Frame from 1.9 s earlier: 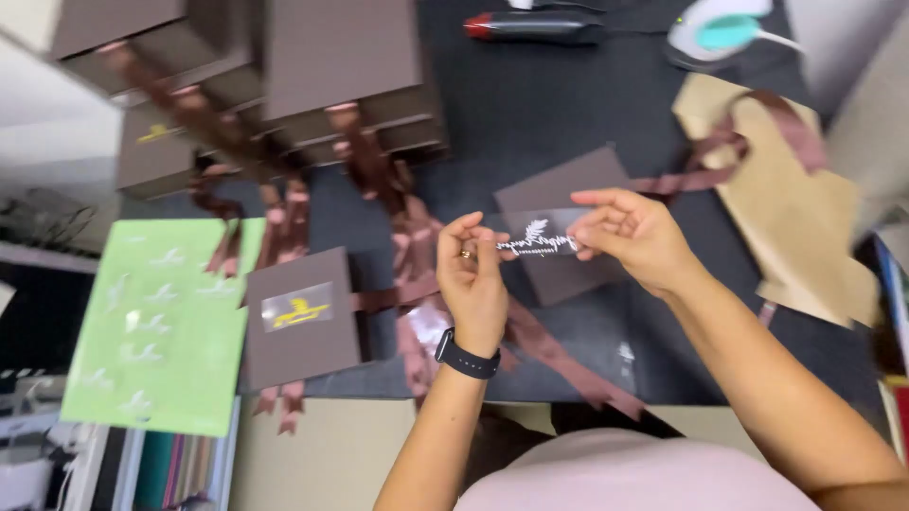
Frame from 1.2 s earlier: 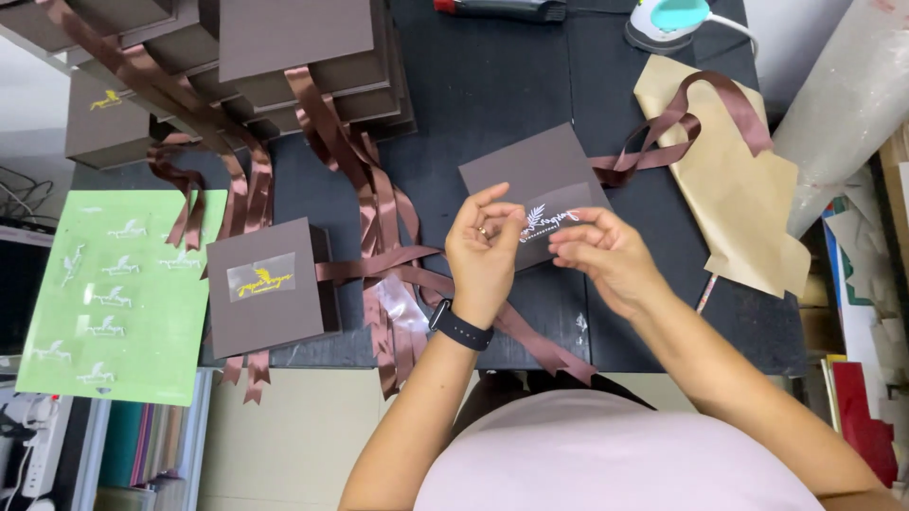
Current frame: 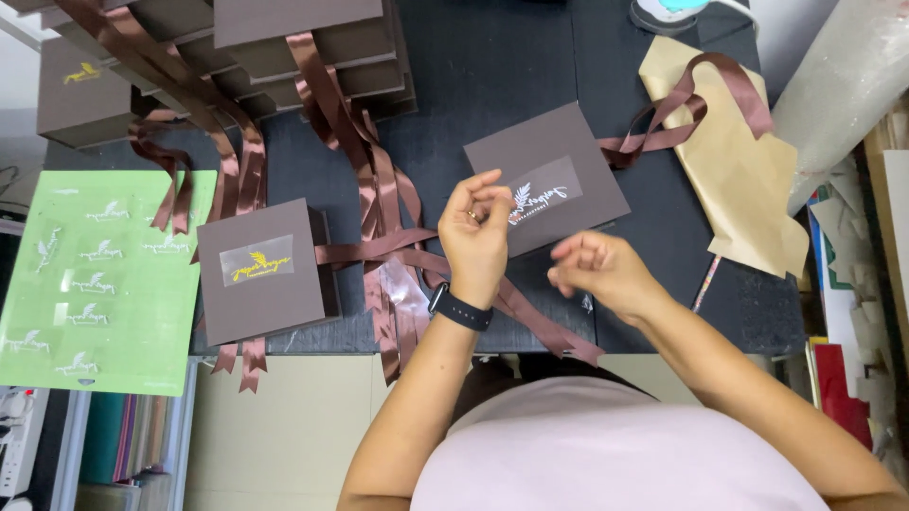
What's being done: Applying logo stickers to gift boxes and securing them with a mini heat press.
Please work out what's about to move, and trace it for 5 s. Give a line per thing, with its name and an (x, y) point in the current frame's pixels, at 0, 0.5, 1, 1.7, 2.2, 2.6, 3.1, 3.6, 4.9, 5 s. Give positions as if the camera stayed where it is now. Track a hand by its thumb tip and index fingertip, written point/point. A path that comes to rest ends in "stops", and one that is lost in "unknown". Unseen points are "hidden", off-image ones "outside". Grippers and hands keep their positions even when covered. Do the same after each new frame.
clear film logo sticker: (541, 192) (545, 181) (540, 177) (532, 175) stops
pink patterned weeding pen: (706, 284) (702, 283) (676, 233) (592, 150) (610, 157) (613, 169) stops
left hand: (504, 197)/(495, 172) (522, 186)/(534, 183) (532, 199)/(524, 178) (520, 203)/(518, 175) stops
right hand: (558, 278)/(556, 255) (690, 283)/(704, 309) (658, 272)/(660, 269) (588, 156)/(584, 93) (572, 155)/(555, 158) (551, 193)/(554, 190) stops

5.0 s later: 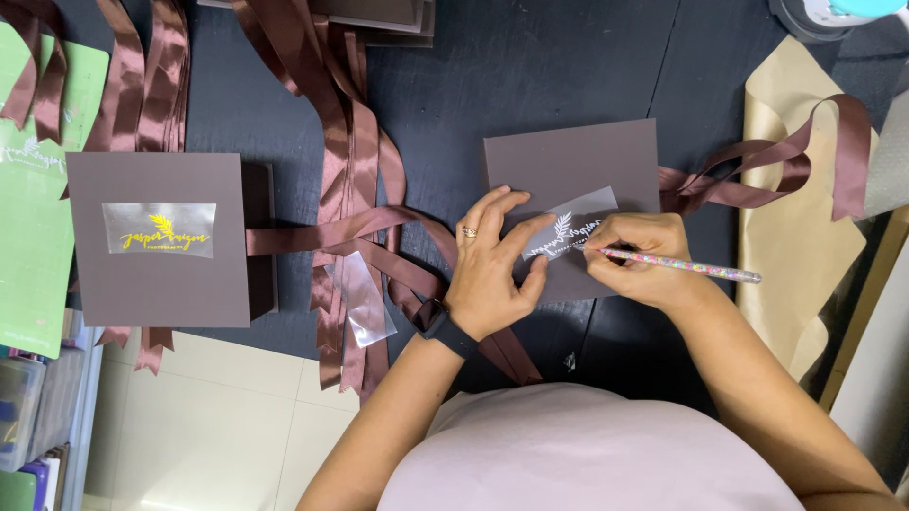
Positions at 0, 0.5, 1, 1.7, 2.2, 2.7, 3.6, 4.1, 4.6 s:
pink patterned weeding pen: (673, 264) (673, 264) (686, 257) (679, 294) (673, 287) (676, 288) (697, 276) (708, 282) (696, 284)
right hand: (584, 245)/(593, 257) (583, 245)/(592, 256) (592, 249)/(599, 253) (598, 250)/(609, 256) (600, 241)/(607, 252) (600, 244)/(608, 253) (638, 220)/(636, 212) (633, 239)/(616, 239) (632, 247)/(611, 239)

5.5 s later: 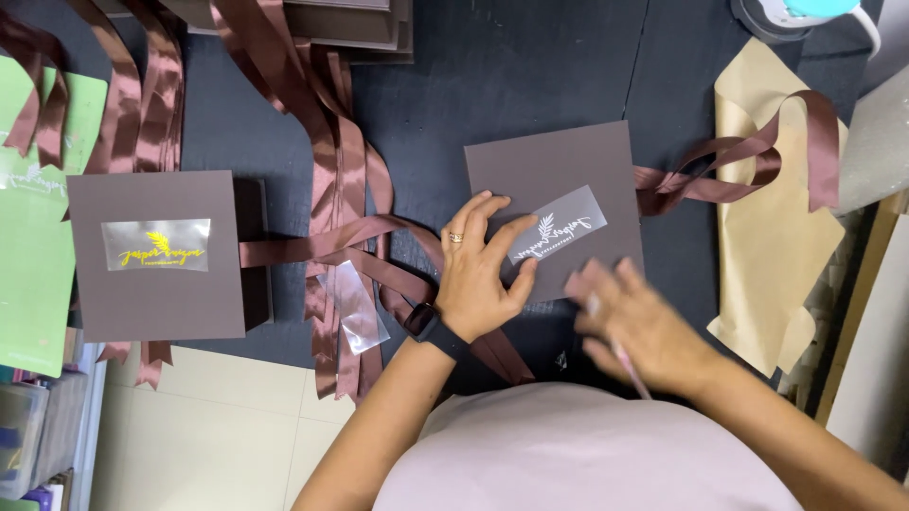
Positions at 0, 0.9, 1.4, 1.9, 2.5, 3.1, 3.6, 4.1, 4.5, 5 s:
clear film logo sticker: (555, 229) (543, 238) (559, 241) (551, 251) (508, 267) (500, 305) (669, 220) (606, 186) (590, 189) (592, 181)
brown gift box with ribbons: (555, 213) (555, 213) (555, 213) (555, 213) (555, 213) (555, 213) (561, 212) (578, 208) (571, 200) (571, 200)
pink patterned weeding pen: (619, 352) (608, 351) (646, 323) (674, 304) (664, 326) stops
left hand: (533, 263)/(535, 223) (531, 261)/(533, 221) (530, 265)/(533, 225) (526, 273)/(533, 240) (498, 300)/(469, 263) (507, 315)/(495, 280) (545, 310)/(509, 251) (568, 221)/(547, 162) (552, 194)/(544, 194) (547, 185)/(540, 180)
right hand: (582, 340)/(574, 320) (592, 331)/(569, 309) (547, 366)/(532, 345) (695, 299)/(678, 273) (484, 351)/(485, 350) (529, 348)/(515, 340) (732, 243)/(743, 233) (655, 189)/(661, 175) (629, 186)/(640, 174) (629, 224)/(625, 215)

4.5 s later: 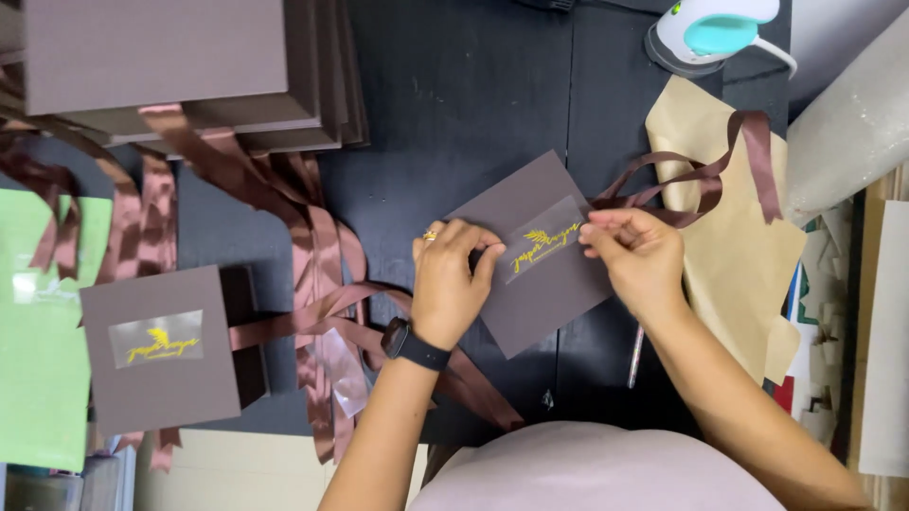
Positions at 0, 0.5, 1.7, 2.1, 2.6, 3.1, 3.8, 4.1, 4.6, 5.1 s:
tan protective sheet: (721, 234) (721, 234) (721, 234) (721, 234) (721, 234) (721, 234) (721, 234) (721, 234) (711, 238) (840, 343)
left hand: (505, 250)/(498, 250) (500, 241)/(494, 238) (493, 243)/(488, 240) (494, 244)/(490, 241) (491, 242)/(488, 239) (537, 312)/(517, 263) (532, 315)/(517, 269) (533, 321)/(518, 270) (645, 375)/(650, 358) outside/(719, 378)
right hand: (582, 228)/(591, 217) (584, 266)/(579, 258) (572, 275)/(554, 251) (573, 276)/(556, 251) (574, 278)/(554, 251) (571, 279)/(554, 253) (527, 307)/(526, 236) (698, 259)/(742, 218) (775, 272)/(790, 282) (869, 378)/(894, 415)

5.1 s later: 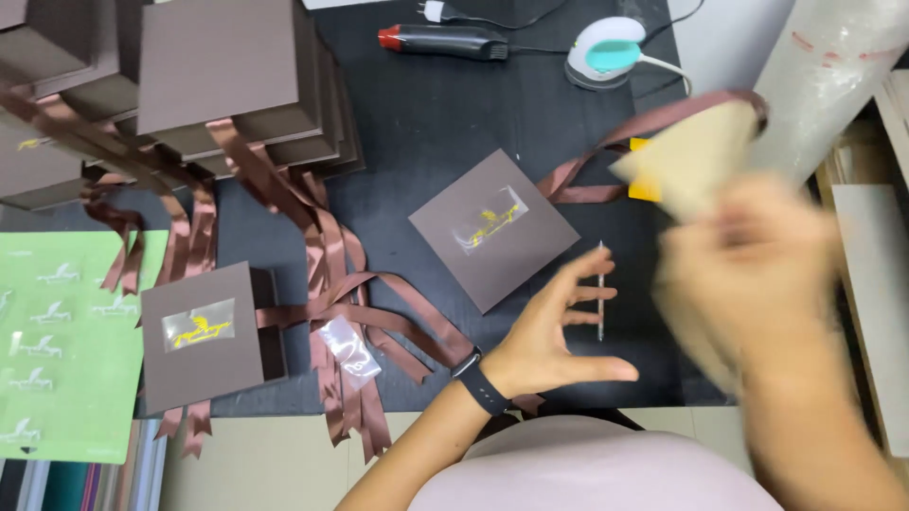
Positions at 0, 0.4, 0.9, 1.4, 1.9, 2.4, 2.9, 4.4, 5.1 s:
tan protective sheet: (703, 227) (597, 263) (572, 258) (571, 251) (555, 265) (547, 268) stops
white and teal mini heat press: (606, 51) (606, 51) (606, 51) (597, 54) (486, 202) (483, 207) (479, 212) (499, 192) (489, 196)
left hand: (626, 374)/(604, 250) (459, 238)/(447, 210) (483, 242)/(452, 215) (497, 251)/(442, 206) (488, 259)/(428, 208) stops
right hand: (699, 225)/(714, 242) (458, 297)/(472, 268) (518, 262)/(507, 218) (571, 31)/(604, 31) (450, 205)/(485, 193) (451, 212)/(487, 198) (449, 220)/(482, 202) (469, 196)/(503, 181) (455, 200)/(491, 187)

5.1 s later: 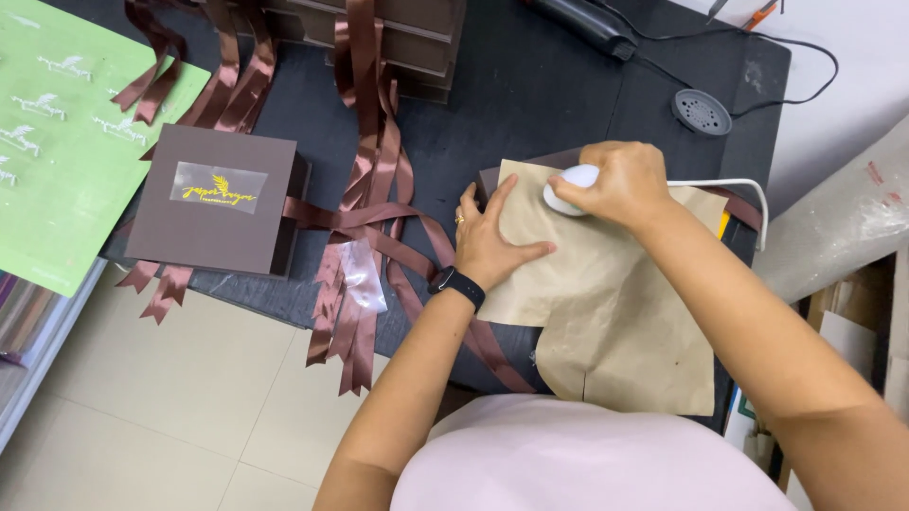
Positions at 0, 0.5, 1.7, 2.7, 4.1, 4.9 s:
white and teal mini heat press: (581, 189) (573, 195) (572, 182) (594, 208) (572, 211) (573, 212)
right hand: (548, 178)/(587, 181) (540, 192)/(578, 189) (539, 183)/(577, 174) (565, 207)/(599, 201) (541, 213)/(577, 205) (540, 213)/(575, 204)

